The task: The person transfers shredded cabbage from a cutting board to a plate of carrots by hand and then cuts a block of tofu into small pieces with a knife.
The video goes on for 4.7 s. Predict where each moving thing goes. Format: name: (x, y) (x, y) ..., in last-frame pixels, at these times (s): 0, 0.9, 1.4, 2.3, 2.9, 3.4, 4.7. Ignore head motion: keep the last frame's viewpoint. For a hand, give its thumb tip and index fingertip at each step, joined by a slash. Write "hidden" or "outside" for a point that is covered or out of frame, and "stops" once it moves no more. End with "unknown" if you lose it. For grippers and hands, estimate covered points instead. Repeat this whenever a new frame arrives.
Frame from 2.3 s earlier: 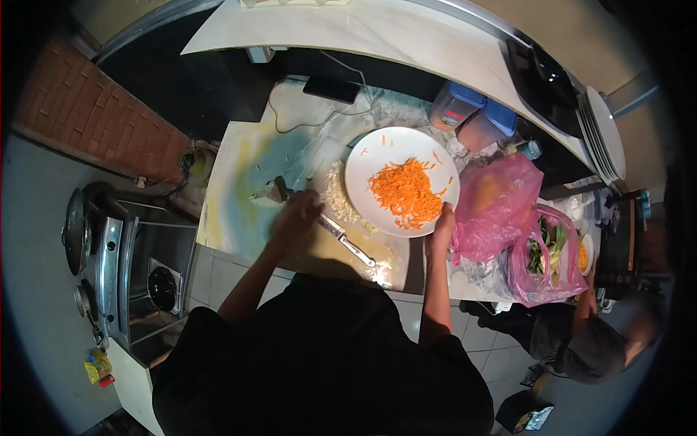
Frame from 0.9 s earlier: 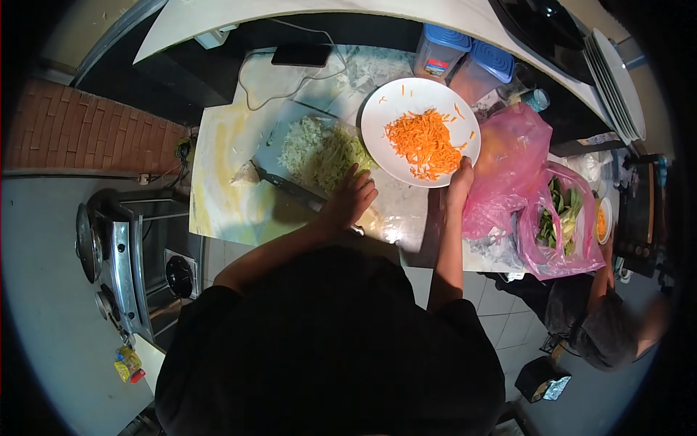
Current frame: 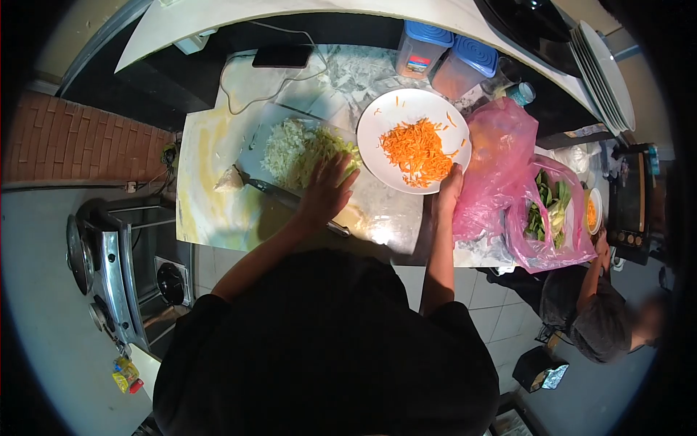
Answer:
white plate with grated carrot: (414, 141) (405, 130) stops
white plastic cutting board: (300, 154) (300, 154) (299, 156) (293, 154) (284, 148) (278, 148) (343, 138)
pile of shredded cabbage: (308, 154) (311, 157) (311, 157) (303, 152) (296, 149) (293, 148) (378, 137)
left hand: (349, 193)/(356, 172) (248, 148)/(243, 139) (242, 142)/(243, 138) (241, 140)/(235, 133) (238, 140)/(232, 133) (231, 135)/(232, 136) (279, 121)/(285, 118)
right hand: (458, 166)/(452, 152) (442, 157)/(444, 155) (371, 197)/(370, 187) (348, 182)/(348, 164) (341, 173)/(346, 159) (347, 167)/(348, 159) (318, 162)/(317, 120)

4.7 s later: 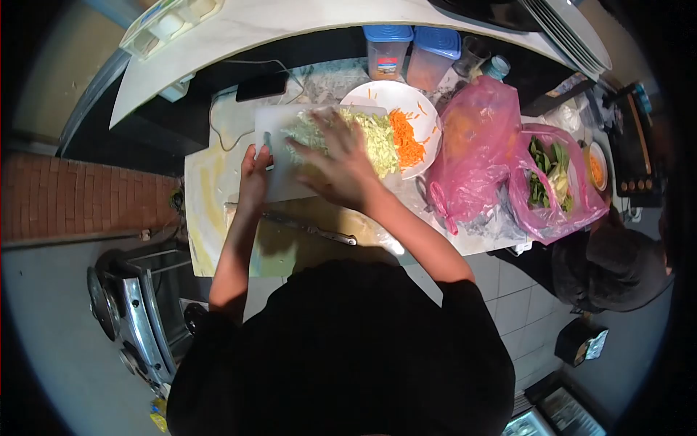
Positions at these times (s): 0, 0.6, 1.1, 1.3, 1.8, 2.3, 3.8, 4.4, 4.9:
white plastic cutting board: (322, 150) (327, 143) (328, 139) (326, 139) (316, 133) (295, 135) (315, 135) stops
pile of shredded cabbage: (355, 142) (377, 133) (390, 130) (396, 130) (407, 130) (391, 134) (410, 133) stops
left hand: (265, 147)/(270, 144) (273, 137)/(279, 132) (274, 131)/(280, 126) (272, 131)/(278, 129) (257, 127)/(262, 126) (236, 133)/(241, 134) (257, 132)/(266, 131) stops
right hand: (304, 177)/(294, 139) (309, 139)/(299, 113) (335, 132)/(328, 105) (347, 131)/(340, 105) (374, 122)/(371, 99) (401, 111)/(400, 98) (362, 116)/(358, 92) (316, 131)/(310, 97) (375, 113)/(385, 93)

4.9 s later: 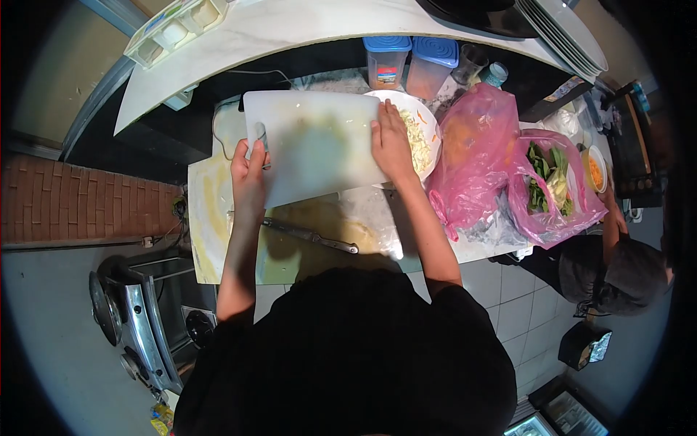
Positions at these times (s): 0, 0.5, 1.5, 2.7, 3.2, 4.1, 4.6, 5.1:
white plastic cutting board: (318, 143) (318, 143) (310, 137) (302, 136) (291, 144) (375, 133) (443, 123) (418, 130)
left hand: (259, 140)/(267, 143) (260, 139)/(268, 143) (248, 137)/(257, 140) (237, 140)/(246, 140) (227, 151)/(236, 150) (307, 99)/(317, 105) (363, 125)/(371, 122) (262, 205)/(263, 197)
right hand: (375, 123)/(385, 103) (320, 137)/(321, 102) (369, 136)/(379, 114) (374, 143)/(380, 121) (393, 133)/(386, 108) (415, 106)/(415, 105) (474, 104)/(488, 91) (473, 129)/(490, 129)

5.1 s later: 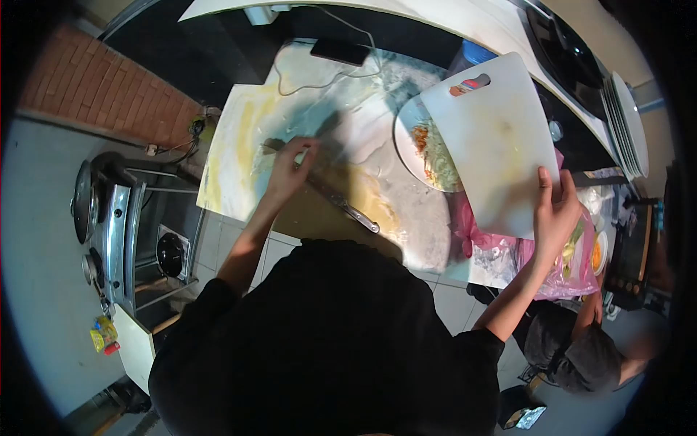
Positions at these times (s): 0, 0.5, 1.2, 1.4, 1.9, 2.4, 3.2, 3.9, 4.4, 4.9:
white plastic cutting board: (497, 147) (362, 109) (355, 120) (338, 105) (301, 120) (305, 88) (320, 107) (322, 133) (316, 135) (314, 129)
pale cabbage core wedge: (265, 159) (265, 159) (256, 157) (242, 154) (221, 158) stops
left hand: (312, 149)/(315, 142) (267, 202)/(252, 190) (260, 168)/(252, 148) (245, 164)/(236, 147) (219, 168)/(207, 150) (260, 144)/(247, 128) (275, 192)/(258, 172) (272, 170)/(266, 153) (267, 174)/(264, 158) (271, 164)/(262, 150)
right hand: (544, 168)/(552, 175) (391, 95)/(409, 88) (383, 100)/(401, 99) (361, 84)/(379, 80) (320, 92)/(334, 85) (331, 59)/(353, 59) (342, 77)/(357, 74) (345, 107)/(356, 107) (338, 109)/(348, 104) (337, 102)/(347, 98)

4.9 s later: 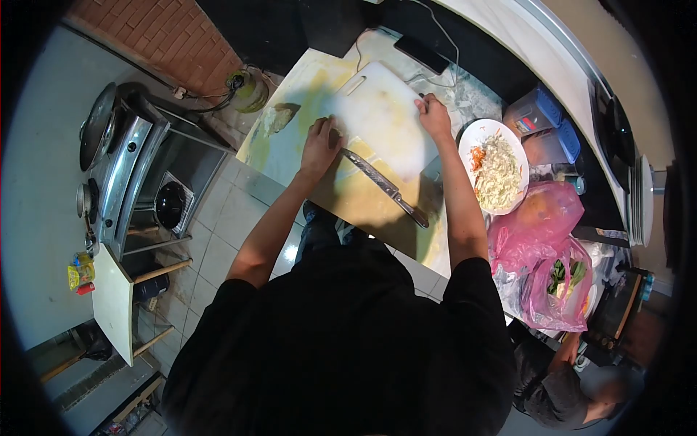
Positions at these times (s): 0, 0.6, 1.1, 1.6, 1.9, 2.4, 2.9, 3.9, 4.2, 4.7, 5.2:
left hand: (339, 138)/(334, 122) (334, 132)/(338, 129) (482, 145)/(482, 141) (488, 172)/(495, 176) (471, 163)/(481, 160) (353, 206)/(357, 189) (350, 209)/(358, 201) (356, 202)/(360, 198) (356, 205)/(360, 200) (345, 206)/(354, 203) (363, 200)/(368, 196)
right hand: (416, 101)/(424, 101) (416, 111)/(422, 110) (413, 129)/(417, 122) (466, 241)/(469, 230) (442, 192)/(444, 174) (441, 203)/(440, 194) (506, 199)/(514, 181) (453, 232)/(465, 226) (464, 228)/(472, 225) (451, 237)/(457, 232) (450, 267)/(455, 268)

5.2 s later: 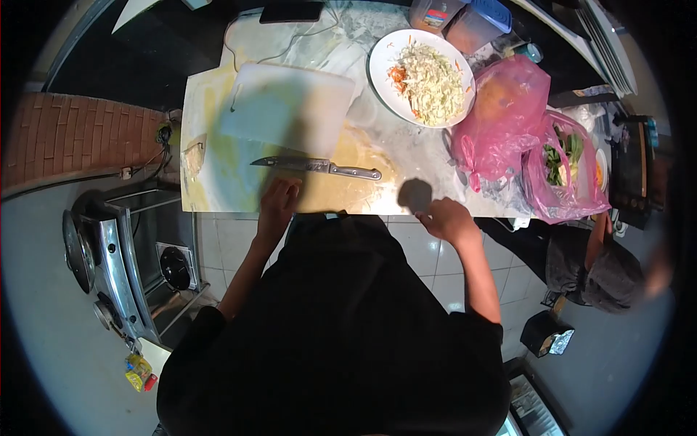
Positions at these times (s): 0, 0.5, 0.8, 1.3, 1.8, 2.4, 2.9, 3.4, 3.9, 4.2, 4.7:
steel kitchen knife: (319, 166) (319, 166) (319, 166) (319, 166) (319, 166) (319, 166) (319, 166) (319, 166) (314, 167) (338, 144) (389, 149)
left hand: (295, 190)/(297, 184) (329, 170)/(327, 163) (433, 133)/(446, 127) (272, 155)/(268, 142) (238, 189)/(232, 181) (244, 146)/(237, 137) (244, 149)/(237, 142) (241, 147)/(233, 140) (232, 147)/(224, 140) (228, 123)/(219, 114) (239, 103)/(230, 104)
right hand: (422, 208)/(429, 205) (434, 215)/(442, 217) (396, 164)/(394, 152) (386, 141)/(394, 139) (315, 59)/(306, 53) (391, 50)/(393, 49) (308, 57)/(306, 53) (383, 52)/(378, 45) (337, 186)/(337, 167) (348, 180)/(352, 175) (363, 179)/(365, 189)

